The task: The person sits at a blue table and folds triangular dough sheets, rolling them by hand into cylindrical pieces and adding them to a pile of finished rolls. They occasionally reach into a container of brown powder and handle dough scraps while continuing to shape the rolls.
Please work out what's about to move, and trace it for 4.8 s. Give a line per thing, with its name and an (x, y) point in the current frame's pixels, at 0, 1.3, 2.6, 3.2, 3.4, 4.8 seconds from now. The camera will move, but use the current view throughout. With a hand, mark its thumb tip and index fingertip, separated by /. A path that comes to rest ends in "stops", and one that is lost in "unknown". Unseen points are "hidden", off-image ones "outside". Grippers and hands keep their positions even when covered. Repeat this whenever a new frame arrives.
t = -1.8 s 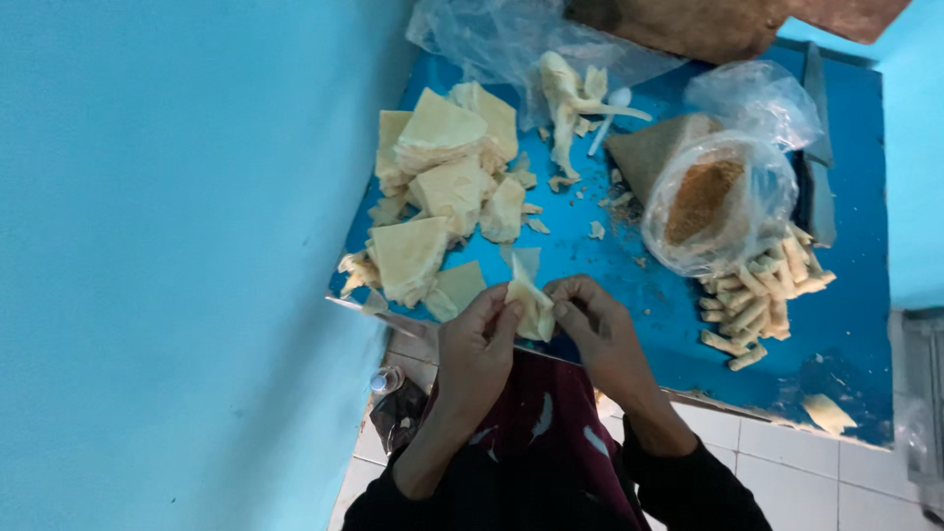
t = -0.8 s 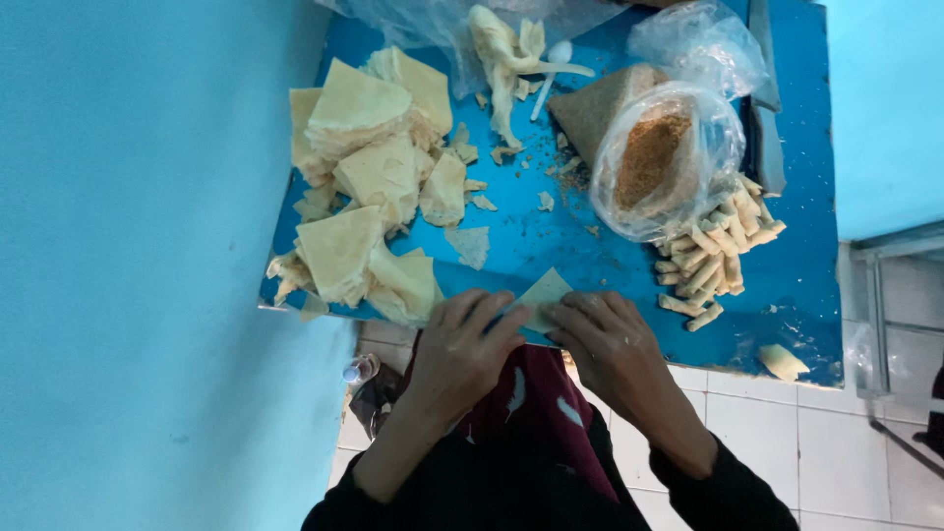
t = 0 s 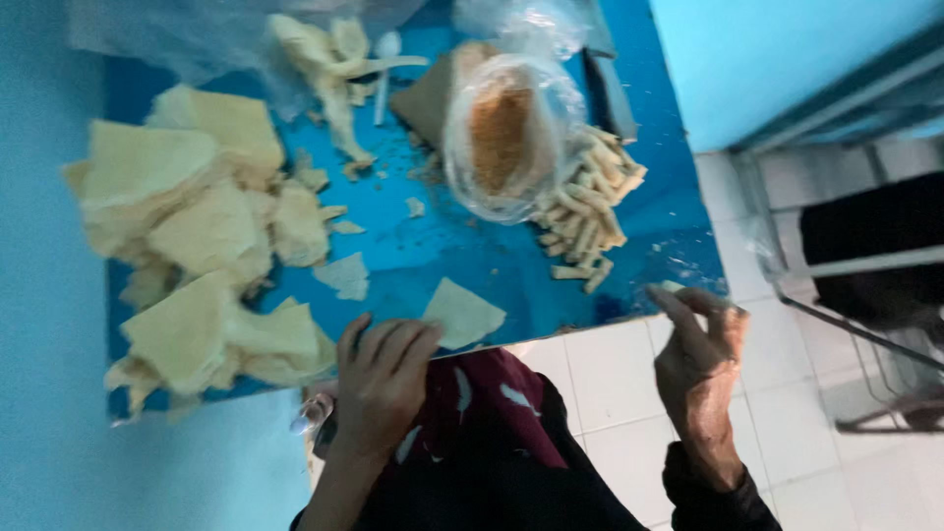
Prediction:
left hand: (422, 350)/(434, 328) (448, 343)/(456, 326) (446, 338)/(448, 327) (455, 333)/(447, 320) (455, 338)/(450, 331) (468, 344)/(464, 324)
right hand: (685, 320)/(653, 290) (530, 278)/(502, 263) (549, 195)/(545, 174) (491, 142)/(510, 72) (519, 184)/(533, 136) (514, 317)/(491, 288)

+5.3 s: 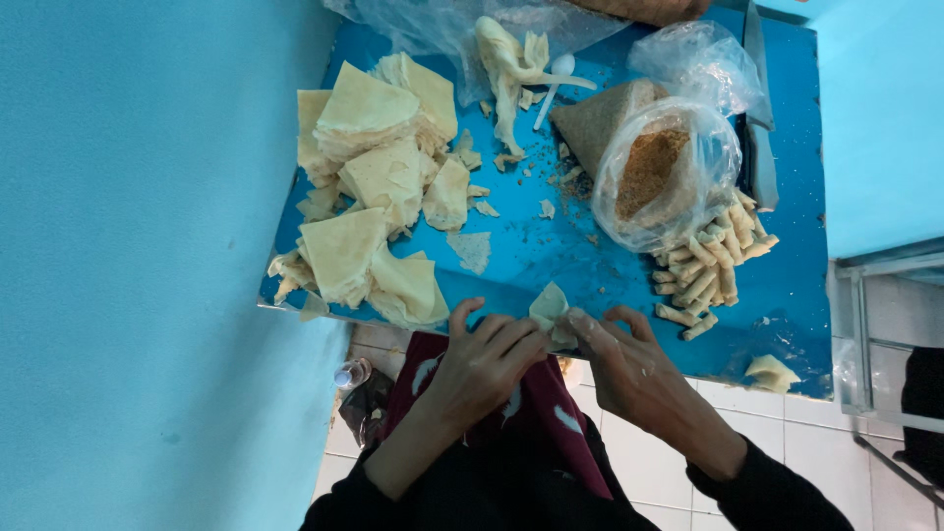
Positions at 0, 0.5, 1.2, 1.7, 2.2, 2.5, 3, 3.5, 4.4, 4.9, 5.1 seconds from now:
triangular dough sheet: (404, 283) (404, 283) (404, 283) (404, 283) (404, 283) (404, 283) (389, 266) (491, 286) (546, 307) (560, 321) (554, 308)
triangular dough sheet: hidden hidden hidden hidden hidden hidden hidden hidden hidden (497, 306) (434, 300)
left hand: (541, 353)/(541, 337) (535, 328)/(539, 318) (540, 317)/(535, 314) (530, 315)/(533, 314) (524, 324)/(524, 318) (528, 365)/(529, 338) (441, 305)/(425, 268) (455, 262)/(464, 258) (545, 330)/(530, 283) (472, 289)/(481, 269) (425, 260)/(413, 222)
right hand: (589, 353)/(577, 313) (562, 329)/(546, 262) (563, 324)/(562, 261) (572, 317)/(573, 267) (569, 328)/(560, 289) (576, 363)/(571, 324) (580, 311)/(581, 281) (667, 265)/(685, 240) (569, 326)/(597, 283) (572, 309)/(601, 263) (576, 306)/(607, 263)

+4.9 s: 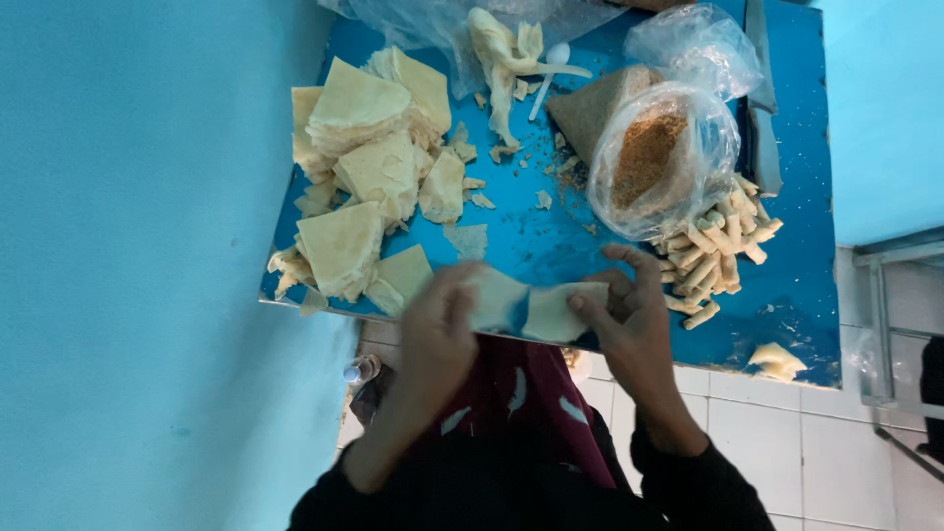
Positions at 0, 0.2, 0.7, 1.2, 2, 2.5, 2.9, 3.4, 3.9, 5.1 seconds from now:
triangular dough sheet: (494, 298) (432, 293) (405, 275) stops
left hand: (471, 282)/(481, 262) (425, 254)/(412, 217) (533, 371)/(543, 342) (530, 363)/(554, 338) (542, 354)/(547, 338) (542, 349)/(539, 329) (543, 346)/(539, 333) (542, 349)/(538, 336) (531, 349)/(540, 335) (554, 342)/(554, 330)
right hand: (573, 300)/(603, 254) (578, 298)/(608, 253) (766, 417)/(746, 362) (647, 350)/(596, 315) (656, 209)/(662, 169) (616, 172)/(639, 124) (624, 178)/(653, 106) (584, 343)/(574, 317) (618, 348)/(603, 320) (590, 342)/(582, 288)

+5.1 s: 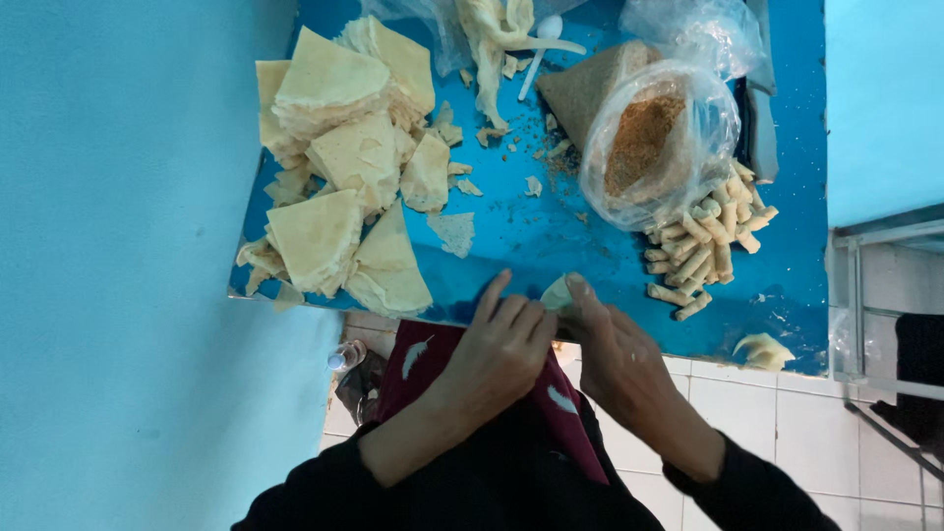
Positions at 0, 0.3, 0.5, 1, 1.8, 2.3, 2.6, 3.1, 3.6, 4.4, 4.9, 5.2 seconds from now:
triangular dough sheet: (389, 265) (389, 265) (389, 265) (389, 265) (389, 245) (502, 285) (548, 265) (549, 297) (584, 301) (551, 285) (549, 294) (562, 306)
folded dough sheet: hidden hidden hidden hidden hidden hidden hidden hidden hidden hidden (412, 217) (371, 241)
left hand: (543, 331)/(543, 318) (547, 307)/(543, 304) (544, 302)/(539, 295) (535, 342)/(535, 320) (428, 283)/(418, 279) (482, 241)/(490, 242) (540, 279)/(536, 252) (534, 295)/(535, 279) (391, 249)/(375, 226) (544, 311)/(536, 296) (398, 252)/(399, 235) (544, 334)/(540, 285)
right hand: (579, 331)/(572, 277) (574, 311)/(584, 241) (574, 308)/(582, 252) (581, 334)/(585, 303) (730, 206)/(776, 164) (519, 308)/(549, 237) (559, 278)/(595, 221) (575, 291)/(582, 247) (615, 292)/(624, 251) (571, 301)/(596, 246) (578, 325)/(591, 269) (590, 311)/(604, 255)

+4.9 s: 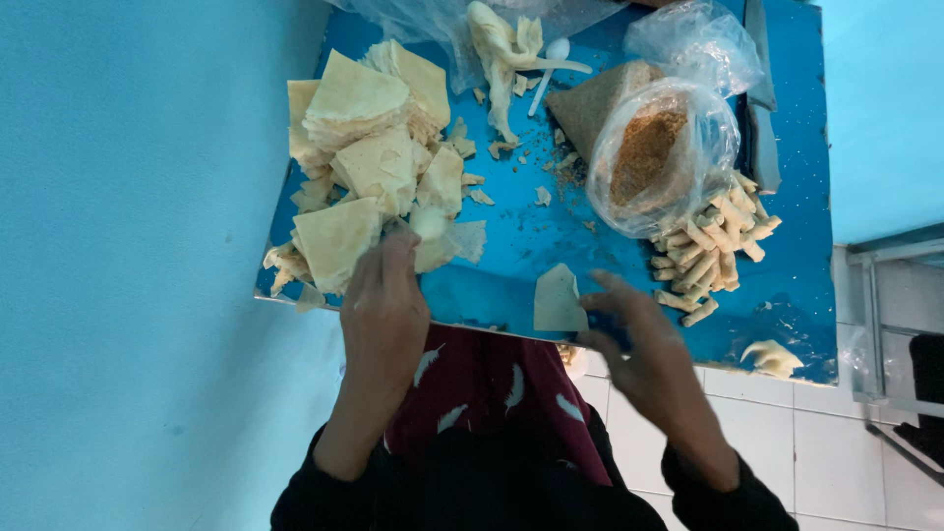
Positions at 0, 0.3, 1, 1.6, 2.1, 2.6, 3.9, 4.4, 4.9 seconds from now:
triangular dough sheet: (558, 301) (571, 313) (554, 326) (578, 320) (564, 309) (554, 319) (567, 315) stops
folded dough sheet: (426, 224) (388, 246) stops
left hand: (412, 260)/(413, 243) (553, 340)/(549, 292) (557, 301)/(562, 293) (563, 327)/(557, 293) (541, 333)/(544, 300) (518, 358)/(526, 334) (515, 346)/(534, 332) (527, 328)/(515, 306) (531, 333)/(519, 318)
right hand: (586, 334)/(599, 278) (599, 320)/(612, 265) (597, 367)/(607, 295) (596, 321)/(613, 256) (574, 312)/(592, 259) (779, 434)/(746, 363) (645, 194)/(659, 153) (635, 161)/(662, 102) (637, 204)/(664, 164)

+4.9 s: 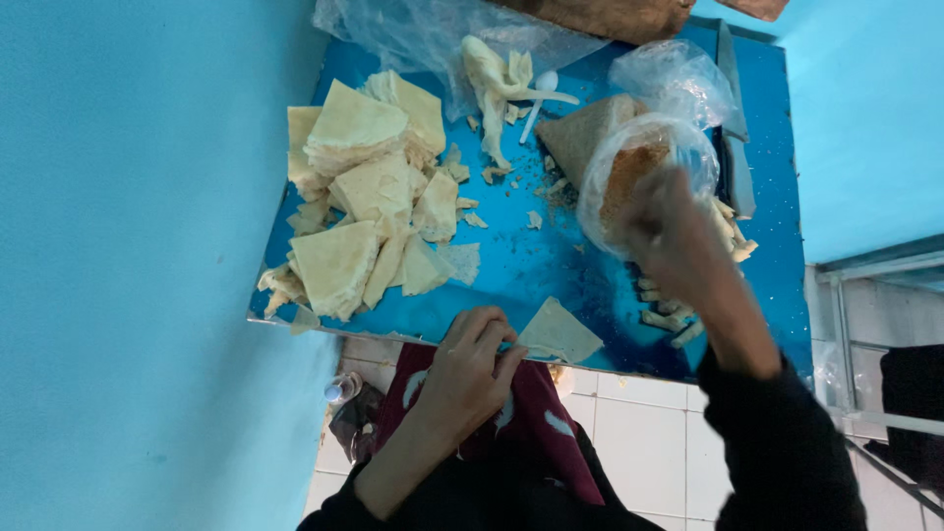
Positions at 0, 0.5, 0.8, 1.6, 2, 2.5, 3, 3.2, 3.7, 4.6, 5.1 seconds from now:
triangular dough sheet: (423, 267) (423, 267) (423, 267) (423, 267) (423, 267) (423, 267) (423, 267) (423, 267) (423, 267) (413, 243) (551, 309)
left hand: (522, 352)/(510, 337) (519, 347)/(507, 340) (526, 347)/(516, 341) (531, 367)/(547, 347) (534, 345)/(540, 333) (542, 353)/(544, 341) (536, 350)/(539, 334) (532, 346)/(539, 331) (531, 381)/(534, 340) (399, 260)/(393, 255) (515, 291)/(534, 293)
right hand: (622, 226)/(647, 190) (604, 365)/(578, 334) (598, 349)/(602, 312) (575, 374)/(583, 314) (567, 342)/(559, 284) (572, 350)/(569, 310) (571, 350)/(569, 307) (571, 340)/(562, 299) (575, 357)/(568, 323) (697, 279)/(750, 244) (608, 318)/(632, 257)

